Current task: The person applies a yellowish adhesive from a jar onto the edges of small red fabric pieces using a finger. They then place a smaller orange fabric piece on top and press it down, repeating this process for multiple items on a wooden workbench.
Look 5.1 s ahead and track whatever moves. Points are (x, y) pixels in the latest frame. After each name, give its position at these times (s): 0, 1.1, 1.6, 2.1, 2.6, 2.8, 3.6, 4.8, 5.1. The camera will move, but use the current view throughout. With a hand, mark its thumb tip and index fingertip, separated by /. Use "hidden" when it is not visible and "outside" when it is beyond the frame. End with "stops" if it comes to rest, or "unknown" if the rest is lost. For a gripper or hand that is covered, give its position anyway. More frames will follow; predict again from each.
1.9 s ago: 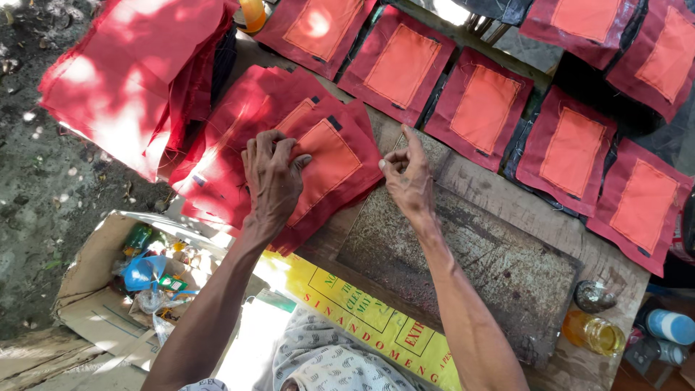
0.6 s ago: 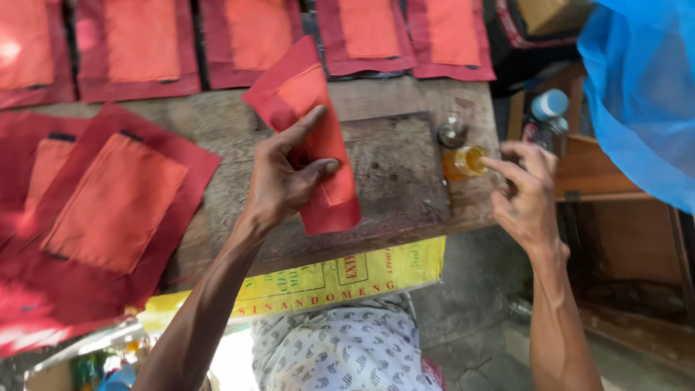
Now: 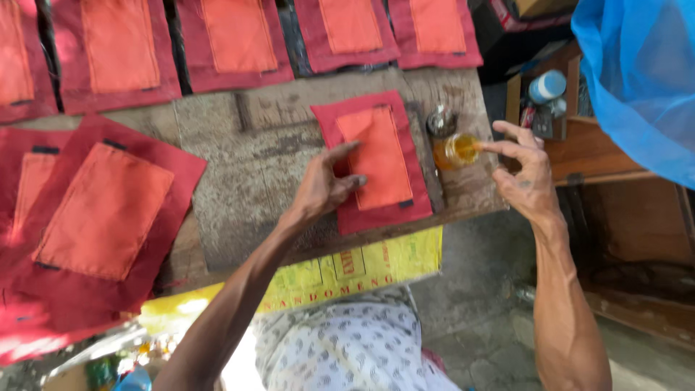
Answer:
left hand: (365, 182)/(355, 137) (356, 211)/(346, 138) (341, 184)/(334, 141) (339, 183)/(339, 138) (336, 183)/(336, 140) (336, 184)/(338, 140) (336, 185)/(334, 140) (337, 188)/(336, 141) (338, 185)/(340, 139)
right hand: (499, 171)/(480, 145) (409, 255)/(419, 201) (388, 254)/(392, 200) (363, 267)/(350, 213) (417, 254)/(408, 202) (412, 254)/(409, 198) (409, 250)/(405, 197) (400, 257)/(393, 202) (367, 269)/(347, 212)

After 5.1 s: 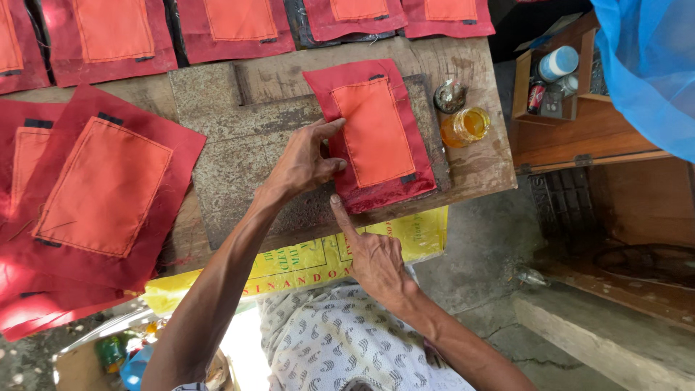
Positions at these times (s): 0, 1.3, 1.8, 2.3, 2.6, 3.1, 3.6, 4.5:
red fabric piece with orange patch: (372, 134) (378, 131) (381, 130) (378, 129) (379, 129) (378, 127) (360, 100) (361, 155)
left hand: (342, 167)/(345, 118) (345, 74)/(370, 65) (345, 75)/(367, 65) (345, 78)/(366, 63) (346, 79)/(365, 64) (349, 74)/(373, 69) (334, 91)/(379, 61) (328, 188)/(308, 141)
right hand: (370, 253)/(351, 196) (502, 156)/(485, 134) (417, 232)/(418, 175) (400, 238)/(409, 176) (385, 242)/(380, 182) (371, 247)/(355, 191) (502, 155)/(479, 133) (538, 157)/(512, 137)

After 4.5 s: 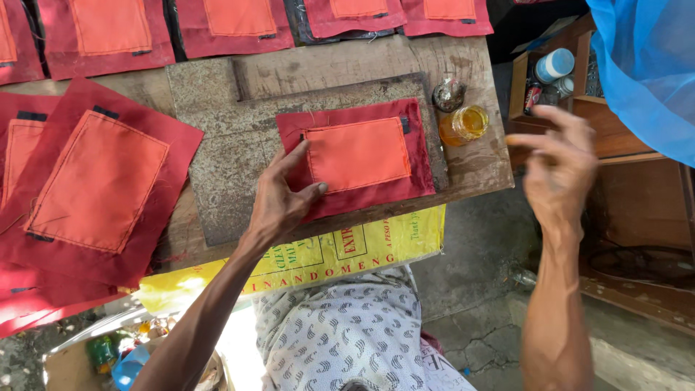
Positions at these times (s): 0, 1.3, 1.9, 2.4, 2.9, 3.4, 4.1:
left hand: (324, 187)/(304, 140) (305, 204)/(298, 150) (290, 208)/(292, 151) (286, 190)/(284, 141) (315, 151)/(282, 83) (314, 139)/(298, 90) (314, 141)/(299, 94)
right hand: (534, 158)/(509, 138) (343, 263)/(330, 202) (361, 260)/(352, 202) (327, 272)/(303, 218) (500, 151)/(482, 137) (484, 170)/(478, 166) (392, 246)/(402, 187)

